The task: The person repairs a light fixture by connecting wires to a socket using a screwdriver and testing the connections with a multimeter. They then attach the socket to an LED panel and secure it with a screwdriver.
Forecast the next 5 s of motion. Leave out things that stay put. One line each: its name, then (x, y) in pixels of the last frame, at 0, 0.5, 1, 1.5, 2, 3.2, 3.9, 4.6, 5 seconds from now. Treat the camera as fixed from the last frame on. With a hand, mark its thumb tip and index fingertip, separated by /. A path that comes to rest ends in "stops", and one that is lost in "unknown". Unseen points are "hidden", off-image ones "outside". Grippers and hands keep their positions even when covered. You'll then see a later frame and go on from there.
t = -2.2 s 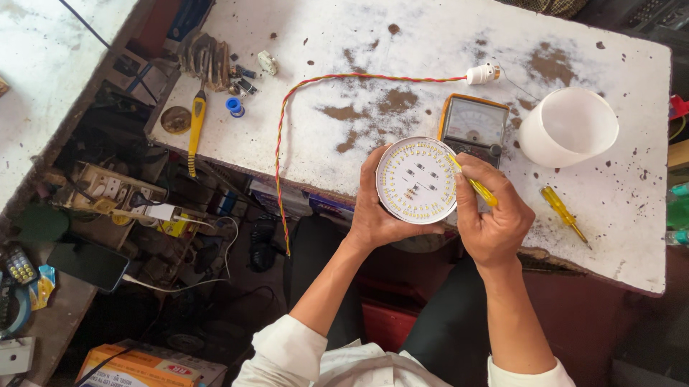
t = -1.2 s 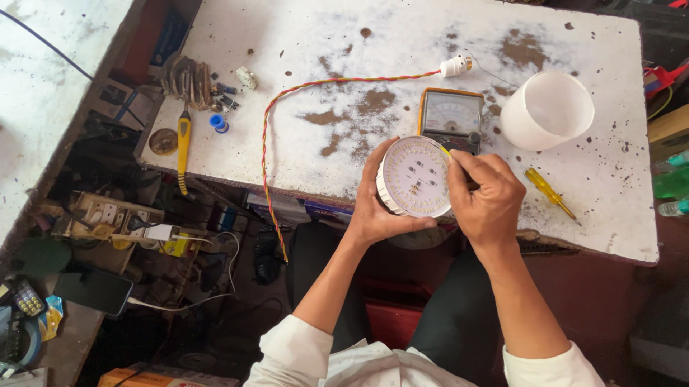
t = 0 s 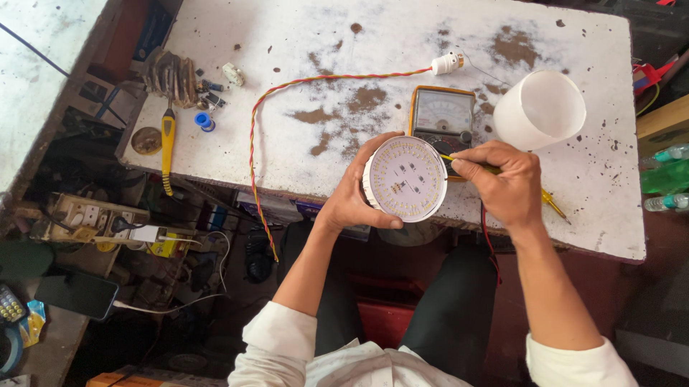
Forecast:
round white LED bulb body with LED panel: (406, 180) (404, 181) (402, 185) (401, 185) (402, 186) (405, 188) (390, 179) (390, 178) (403, 175)
thin yellow screwdriver: (469, 163) (463, 163) (460, 182) (463, 188) (475, 184) (473, 189) (468, 187) (462, 188) (471, 178)
left hand: (397, 225)/(397, 135) (389, 222)/(399, 138) (383, 225)/(394, 140) (384, 227)/(394, 142) (381, 226)/(396, 141) (385, 230)/(398, 142) (362, 214)/(383, 132) (367, 214)/(372, 135) (394, 209)/(387, 137)
right hand: (457, 163)/(457, 156) (462, 164)/(461, 160) (459, 181)/(461, 173) (459, 183)/(461, 175) (457, 175)/(458, 172) (458, 181)/(459, 175) (452, 178)/(452, 174) (447, 176)/(448, 172) (454, 167)/(457, 163)

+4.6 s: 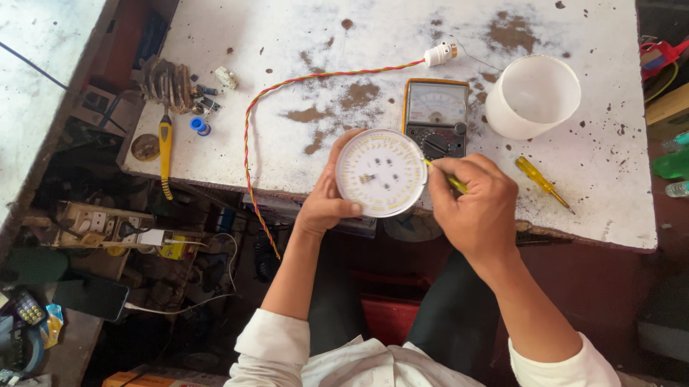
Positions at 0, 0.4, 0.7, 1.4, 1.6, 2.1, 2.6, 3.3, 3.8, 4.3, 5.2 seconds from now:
round white LED bulb body with LED panel: (381, 173) (394, 170) (398, 169) (388, 172) (376, 167) (282, 147) (278, 145) (283, 152) (284, 155) (285, 154) (285, 163)
thin yellow screwdriver: (452, 180) (461, 170) (454, 175) (454, 178) (425, 178) (368, 223) (347, 215) (370, 216) (387, 221) (335, 258) (360, 310)
wooden drawer full of tools: hidden hidden hidden hidden hidden hidden (350, 221) (334, 241) (342, 240) (336, 243) (345, 261)
left hand: (359, 210)/(362, 131) (385, 203)/(377, 132) (398, 203)/(374, 131) (383, 194)/(361, 131) (368, 195)/(346, 132) (249, 174)/(273, 132) (237, 167)/(267, 129) (237, 168)/(267, 131) (238, 167)/(270, 133) (242, 169)/(275, 138) (241, 165)/(277, 152)
right hand: (436, 168)/(437, 164) (443, 159)/(446, 154) (443, 165)/(444, 157) (435, 165)/(439, 161) (429, 177)/(432, 178) (361, 227)/(364, 212) (343, 219)/(346, 204) (359, 220)/(359, 207) (373, 216)/(381, 214) (329, 267)/(337, 248) (364, 313)/(361, 300)

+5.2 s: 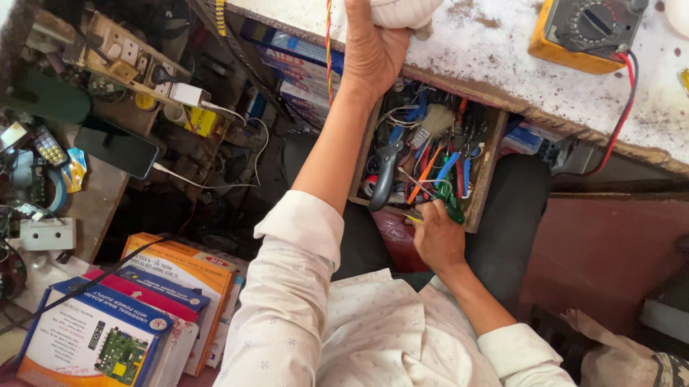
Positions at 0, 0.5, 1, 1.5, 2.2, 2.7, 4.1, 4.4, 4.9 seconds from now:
round white LED bulb body with LED panel: (403, 9) outside outside outside outside outside outside outside outside
thin yellow screwdriver: (413, 219) (415, 207) (442, 177) (471, 143) (480, 177) outside hidden (431, 197) (437, 128)
wooden drawer full of tools: (428, 156) (426, 150) (431, 153) (431, 153) (431, 153) (431, 153) (431, 153) (444, 149) (470, 105)
blue-handled cutting pliers: (409, 118) (409, 118) (428, 132) (447, 145) (484, 208) outside outside hidden hidden
left hand: outside outside outside outside outside outside outside outside (406, 5)/outside
right hand: (417, 224)/(418, 210) (410, 218)/(417, 201) (418, 95)/(431, 77) (454, 141)/(460, 137) (477, 191)/(487, 185) outside (395, 156)/(391, 136) (423, 191)/(414, 161) (445, 127)/(439, 110)

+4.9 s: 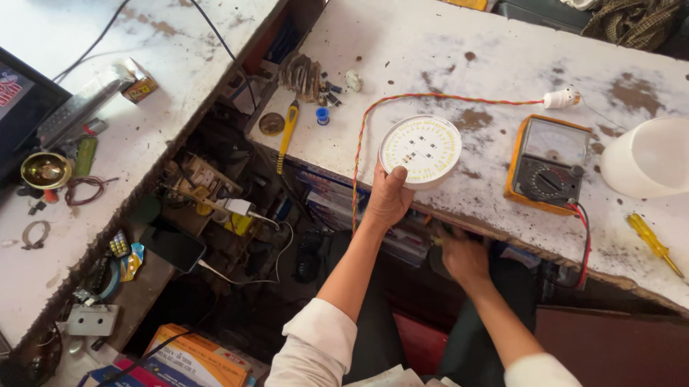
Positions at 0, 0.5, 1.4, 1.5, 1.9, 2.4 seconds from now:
round white LED bulb body with LED panel: (421, 152) (456, 166) stops
thin yellow screwdriver: (438, 241) (459, 286) (501, 162) (502, 163) (566, 136) (504, 167)
left hand: (401, 170)/(406, 135) (450, 189)/(439, 131) (464, 201)/(447, 128) (466, 199)/(448, 129) (458, 188)/(440, 130) (458, 190)/(438, 130)
right hand: (446, 241)/(439, 226) (452, 291)/(445, 276) (497, 156)/(498, 146) (497, 155)/(500, 146) (557, 128)/(555, 119) (496, 158)/(498, 147)

